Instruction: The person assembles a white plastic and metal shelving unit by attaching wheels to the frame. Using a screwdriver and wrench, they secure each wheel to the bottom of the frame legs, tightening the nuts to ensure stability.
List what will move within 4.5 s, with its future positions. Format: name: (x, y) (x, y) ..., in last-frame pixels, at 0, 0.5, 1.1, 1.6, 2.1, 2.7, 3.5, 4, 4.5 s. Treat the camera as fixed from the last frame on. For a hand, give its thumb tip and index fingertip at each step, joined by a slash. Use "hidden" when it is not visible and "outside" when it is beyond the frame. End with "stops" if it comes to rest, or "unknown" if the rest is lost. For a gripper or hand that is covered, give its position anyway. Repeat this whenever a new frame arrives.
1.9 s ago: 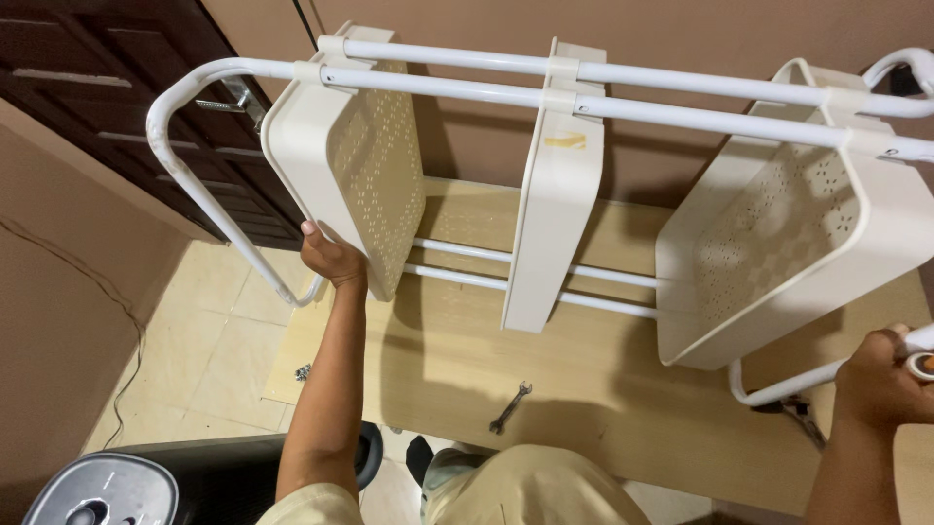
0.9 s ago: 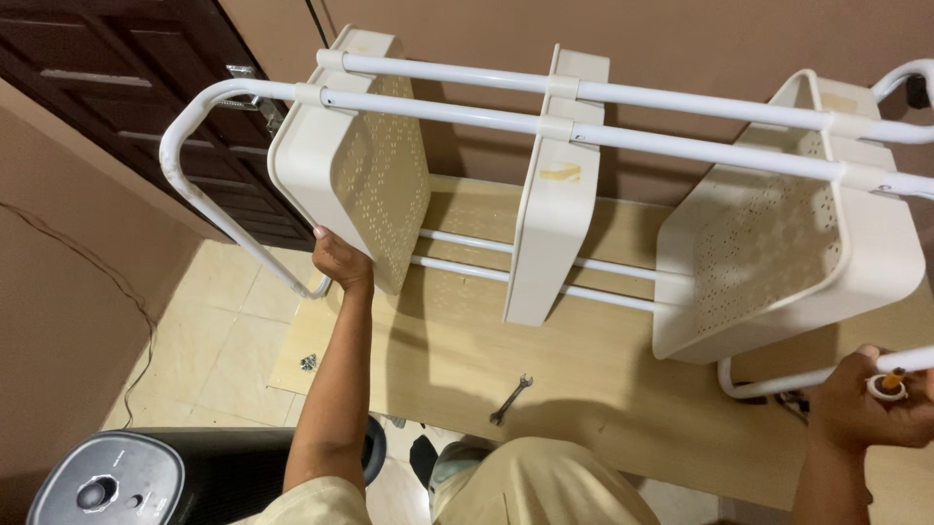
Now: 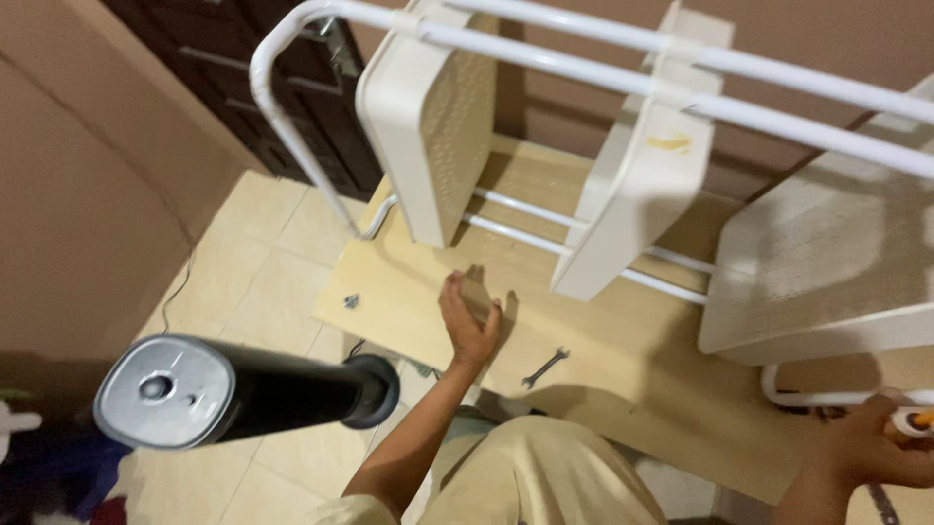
white three-tier shelving cart: (642, 182) (650, 201) stops
orange and white screwdriver: (915, 423) (785, 407) (675, 430) (668, 434) (666, 431) (660, 433) (543, 374) (502, 317) (510, 311)
left hand: (491, 300)/(453, 274) (391, 324)/(360, 306) (364, 314)/(348, 303) (363, 311)/(350, 304) (359, 310)/(348, 304) (357, 310)/(344, 304) (519, 393)/(524, 374) (503, 340)/(498, 316) (526, 345)/(511, 316)
right hand: (883, 402)/(911, 413) (750, 398)/(787, 404) (641, 422)/(667, 428) (633, 427)/(661, 435) (631, 426)/(659, 432) (626, 427)/(653, 433) (537, 416)/(533, 389) (669, 445)/(675, 424) (721, 445)/(718, 424)

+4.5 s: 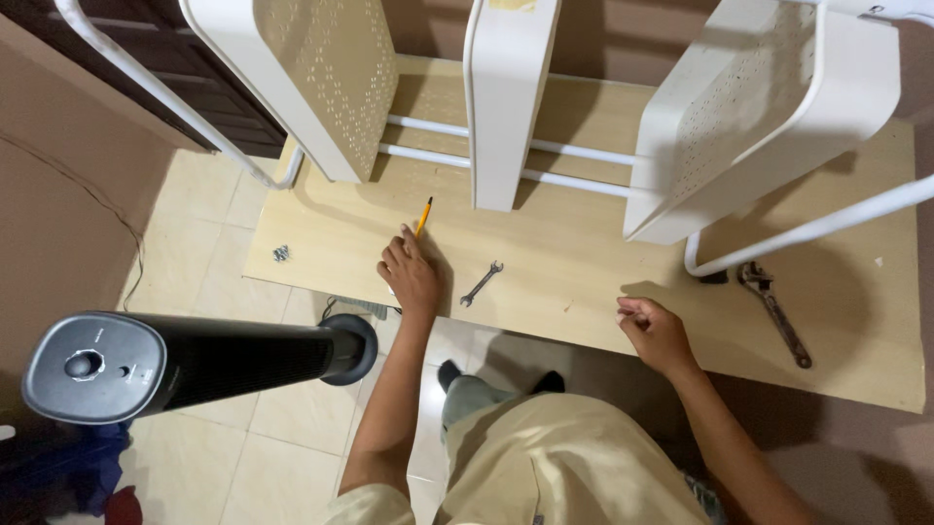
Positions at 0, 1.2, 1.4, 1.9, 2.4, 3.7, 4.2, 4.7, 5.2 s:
white three-tier shelving cart: (511, 88) (520, 68) (523, 68) (490, 63) (501, 63) (583, 56) stops
orange and white screwdriver: (419, 230) (412, 251) stops
small open-ended wrench: (482, 283) hidden hidden (881, 197) (885, 257) (850, 209) (853, 214) (849, 214) (839, 227)
left hand: (431, 258)/(409, 231) (301, 36)/outside (293, 28)/(224, 5) (274, 39)/(197, 12) (335, 73)/(223, 40) outside stops

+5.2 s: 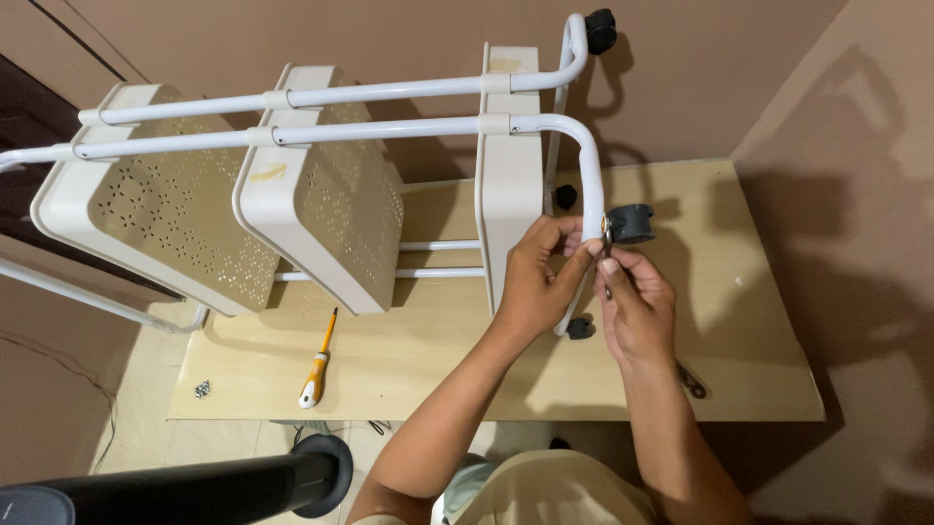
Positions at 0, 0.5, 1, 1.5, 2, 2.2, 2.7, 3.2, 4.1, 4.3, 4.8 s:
small open-ended wrench: (607, 265) (613, 257) (605, 257) (628, 271) (636, 293) (633, 291) (637, 285) (638, 279) (603, 249) stops
right hand: (610, 262)/(603, 253) (616, 271)/(610, 258) (602, 270)/(600, 253) (634, 276)/(621, 260) (657, 302)/(628, 278) (657, 299)/(625, 273) (657, 291)/(630, 261) (648, 285)/(632, 256) (601, 254)/(605, 254) (602, 252)/(606, 254) (605, 269)/(607, 253)

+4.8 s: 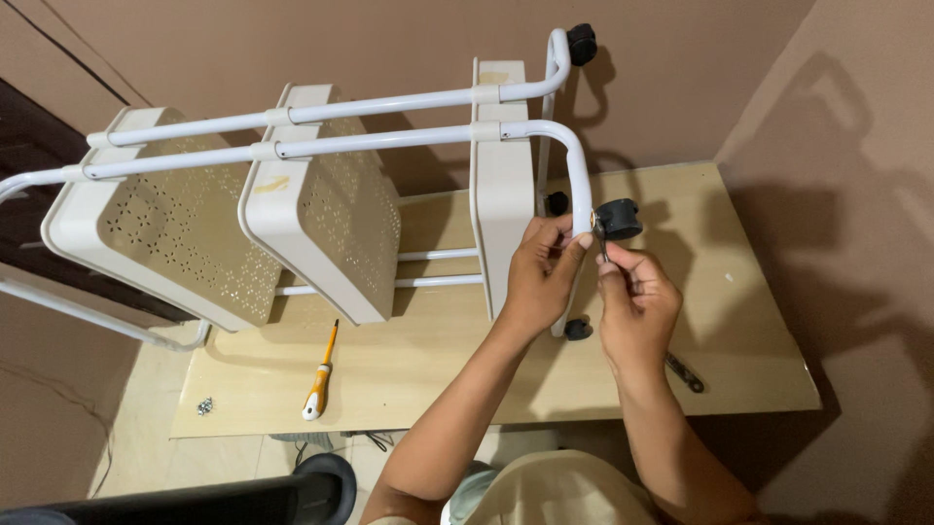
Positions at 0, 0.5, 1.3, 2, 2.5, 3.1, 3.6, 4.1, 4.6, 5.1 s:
white three-tier shelving cart: (320, 213) (304, 216) (298, 212) (298, 204) (315, 217) stops
small open-ended wrench: (603, 248) (606, 242) (582, 241) (586, 294) (450, 342) (353, 365) (351, 367) (352, 381) stops
large adjustable wrench: (682, 372) (682, 372) (682, 372) (682, 372) (682, 372) (602, 332) (605, 327) (613, 327) (633, 320) (609, 317)
left hand: (587, 240)/(589, 220) (583, 240)/(585, 224) (582, 240)/(585, 224) (563, 284)/(559, 256) (458, 340)/(467, 337) (367, 368)/(365, 367) (366, 368)/(363, 365) (339, 376)/(330, 369) (333, 383)/(316, 376) (393, 327)/(373, 311)
right hand: (603, 264)/(604, 249) (613, 247)/(613, 230) (597, 256)/(597, 241) (594, 307)/(599, 295) (553, 339)/(550, 327) (634, 342)/(649, 337) (642, 337)/(646, 329) (646, 338)/(655, 332) (657, 327)/(663, 317) (647, 326)/(639, 317)

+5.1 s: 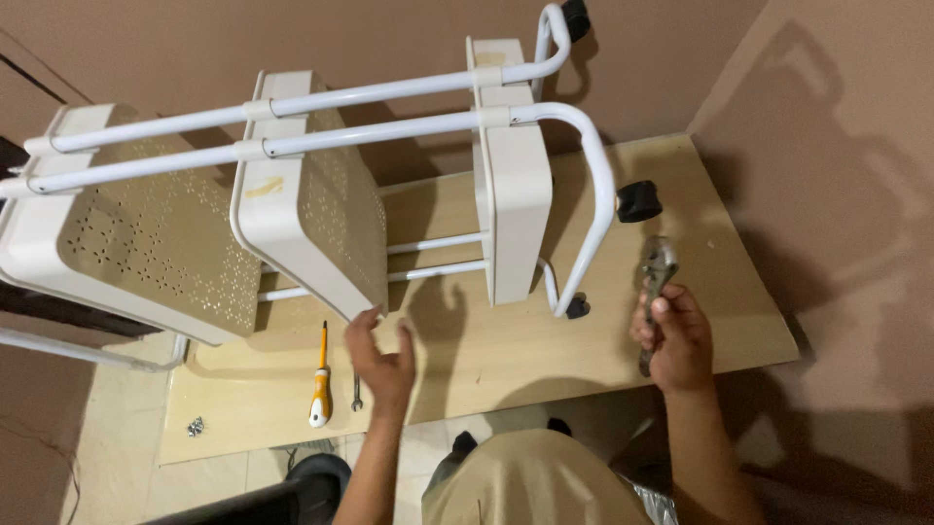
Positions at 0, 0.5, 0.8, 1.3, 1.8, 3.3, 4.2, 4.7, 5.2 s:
large adjustable wrench: (652, 299) (619, 282) (624, 290) (626, 303) (617, 311) (628, 255) (626, 248) (629, 240) (638, 236)
left hand: (399, 324)/(378, 309) (564, 287)/(549, 251) (612, 274)/(602, 232) (613, 276)/(609, 253) (599, 284)/(597, 262) (596, 259)/(594, 229) (605, 224)/(618, 180) (604, 222)/(611, 177) (605, 224)/(606, 188)
right hand: (658, 301)/(648, 293) (627, 287)/(617, 277) (635, 286)/(619, 284) (631, 290)/(611, 280) (617, 289)/(596, 285) (619, 261)/(610, 251) (613, 245)/(622, 228) (615, 245)/(613, 237) (627, 248)/(643, 252)

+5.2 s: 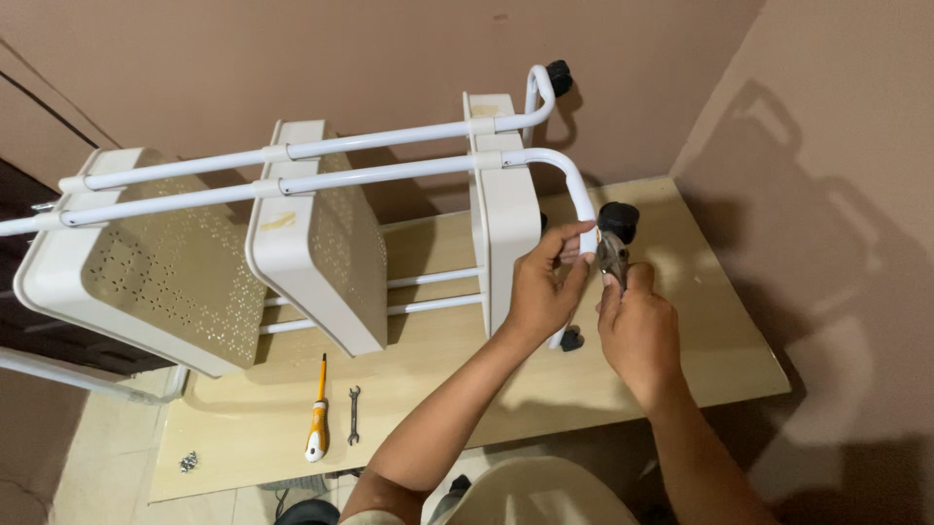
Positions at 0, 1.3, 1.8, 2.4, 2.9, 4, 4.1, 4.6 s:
large adjustable wrench: (614, 267) (616, 269) (611, 270) (646, 314) (627, 309) (604, 264) (605, 264) (631, 311)
left hand: (584, 256)/(584, 224) (583, 255)/(562, 234) (582, 255)/(561, 233) (580, 254)/(561, 234) (581, 254)/(560, 232) (580, 255)/(563, 234) (579, 255)/(562, 235) (579, 255)/(556, 225)

